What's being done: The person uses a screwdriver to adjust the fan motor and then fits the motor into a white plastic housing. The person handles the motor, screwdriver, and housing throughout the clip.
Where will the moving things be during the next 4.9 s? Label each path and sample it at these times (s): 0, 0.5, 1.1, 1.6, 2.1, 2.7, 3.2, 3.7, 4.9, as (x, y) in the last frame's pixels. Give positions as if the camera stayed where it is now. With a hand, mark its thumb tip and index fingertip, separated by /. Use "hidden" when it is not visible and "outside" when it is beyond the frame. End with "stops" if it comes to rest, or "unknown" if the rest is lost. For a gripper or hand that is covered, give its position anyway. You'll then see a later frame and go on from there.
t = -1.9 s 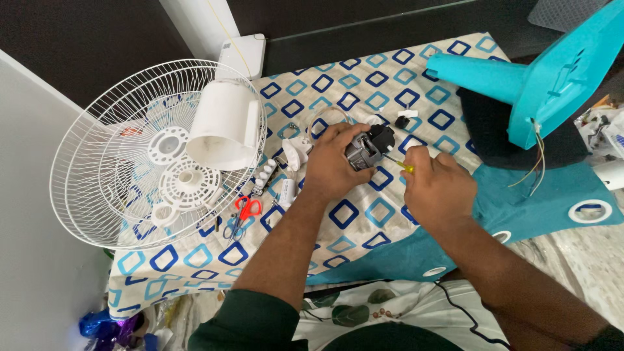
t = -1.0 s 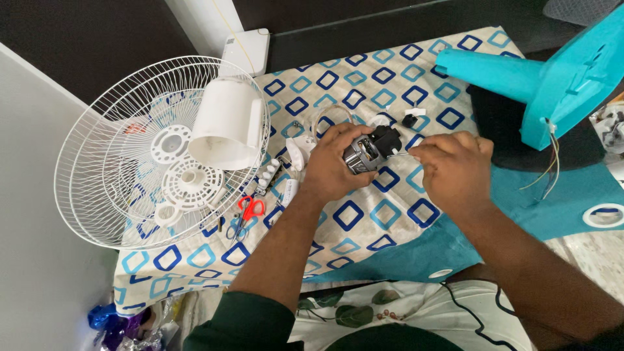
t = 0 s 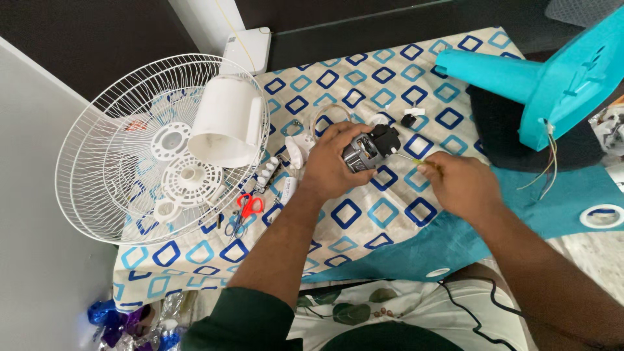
yellow-handled screwdriver: (421, 166) (407, 190) (402, 188) (404, 186) (395, 191) (407, 184) (403, 176) (409, 189) (414, 167)
right hand: (425, 171)/(430, 170) (404, 200)/(398, 197) (400, 198)/(396, 196) (408, 172)/(390, 189) (389, 173)/(393, 188) (412, 166)/(395, 182) (394, 185)/(403, 183) (396, 176)/(397, 180) (421, 172)/(419, 166)

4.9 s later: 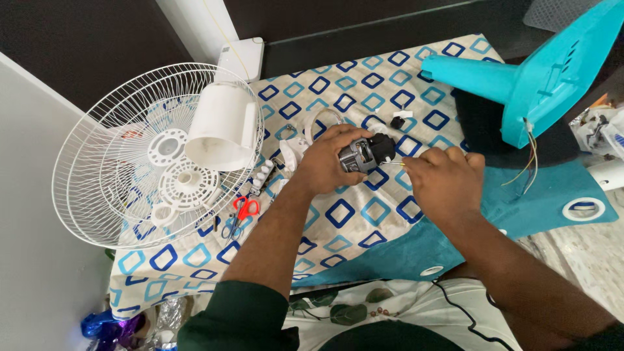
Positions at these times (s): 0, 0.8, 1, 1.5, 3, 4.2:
yellow-handled screwdriver: (404, 165) (403, 161) (410, 167) (400, 187) (402, 191) (393, 167)
right hand: (410, 169)/(409, 164) (401, 170)/(402, 163) (402, 172)/(402, 164) (400, 173)/(386, 182) (391, 178)/(390, 184) (397, 171)/(400, 180)

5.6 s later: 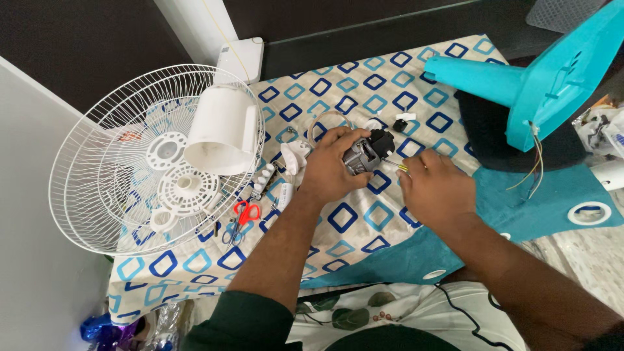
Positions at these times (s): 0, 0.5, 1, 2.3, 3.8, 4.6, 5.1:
yellow-handled screwdriver: (404, 170) (405, 184) (406, 185) (399, 169) (405, 171) (408, 169) (403, 166)
right hand: (404, 176)/(409, 170) (403, 184)/(403, 173) (403, 172)/(403, 182) (396, 168)/(399, 180) (410, 165)/(417, 183) (402, 172)/(410, 172) (403, 172)/(407, 167)

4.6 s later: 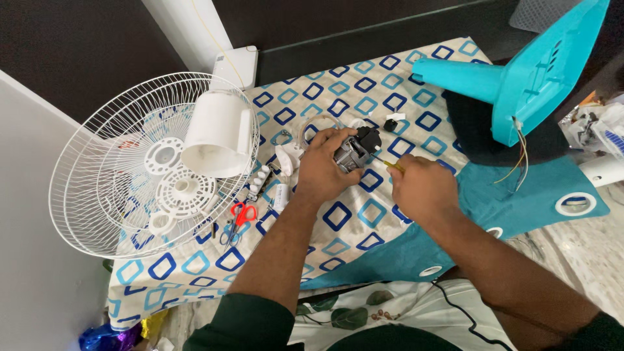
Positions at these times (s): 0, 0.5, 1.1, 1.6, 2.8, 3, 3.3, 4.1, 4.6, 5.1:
yellow-handled screwdriver: (398, 169) (393, 166) (392, 167) (389, 165) (390, 164) (394, 168) (394, 165) (396, 170) (408, 166) (428, 176)
right hand: (392, 172)/(400, 171) (393, 171)/(397, 166) (391, 174)/(400, 171) (390, 172)/(396, 167) (398, 173)/(397, 173) (383, 176)/(399, 157) (390, 171)/(401, 158) (394, 173)/(399, 161) (405, 172)/(411, 161) (374, 155)/(373, 159)

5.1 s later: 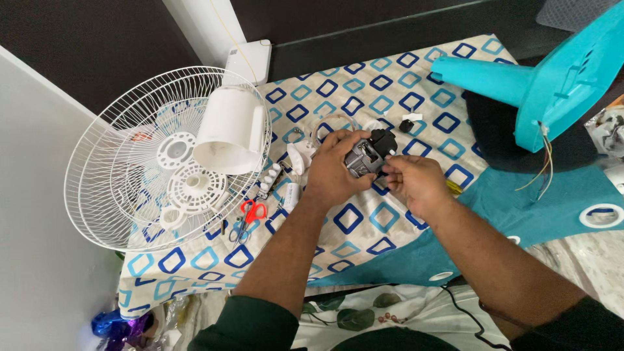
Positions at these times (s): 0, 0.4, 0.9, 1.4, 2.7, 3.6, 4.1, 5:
yellow-handled screwdriver: (447, 182) (447, 182) (447, 182) (447, 182) (447, 182) (447, 182) (431, 174) (420, 205)
left hand: (371, 180)/(368, 135) (373, 180)/(370, 134) (375, 182)/(371, 135) (374, 182)/(372, 135) (372, 182)/(368, 136) (374, 182)/(370, 135) (376, 182)/(371, 134) (399, 150)/(374, 121)
right hand: (390, 157)/(388, 161) (388, 159)/(387, 168) (389, 170)/(396, 164) (392, 164)/(386, 140) (392, 160)/(387, 167) (388, 162)/(385, 165) (429, 184)/(444, 168) (411, 199)/(410, 207)

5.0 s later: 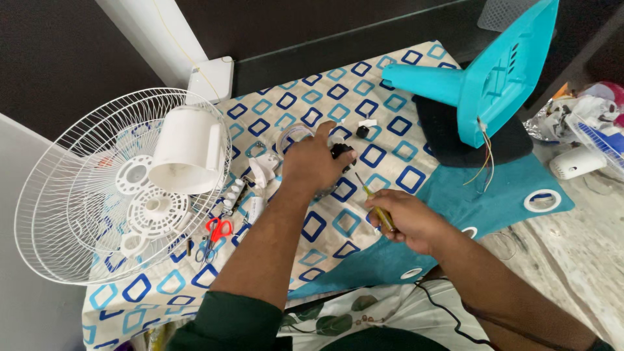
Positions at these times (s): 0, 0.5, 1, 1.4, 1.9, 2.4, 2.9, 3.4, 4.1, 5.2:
yellow-handled screwdriver: (375, 205) (366, 194) (364, 193) (367, 193) (375, 188) (368, 179) stops
left hand: (355, 154)/(331, 128) (349, 145)/(323, 130) stops
right hand: (372, 199)/(372, 207) (370, 182)/(357, 200) (371, 182)/(356, 200) (370, 181)/(361, 199) (362, 186)/(381, 189) (366, 183)/(380, 183) (363, 185)/(377, 184) (364, 186)/(379, 182) (353, 191)/(372, 169) (356, 192)/(375, 179)

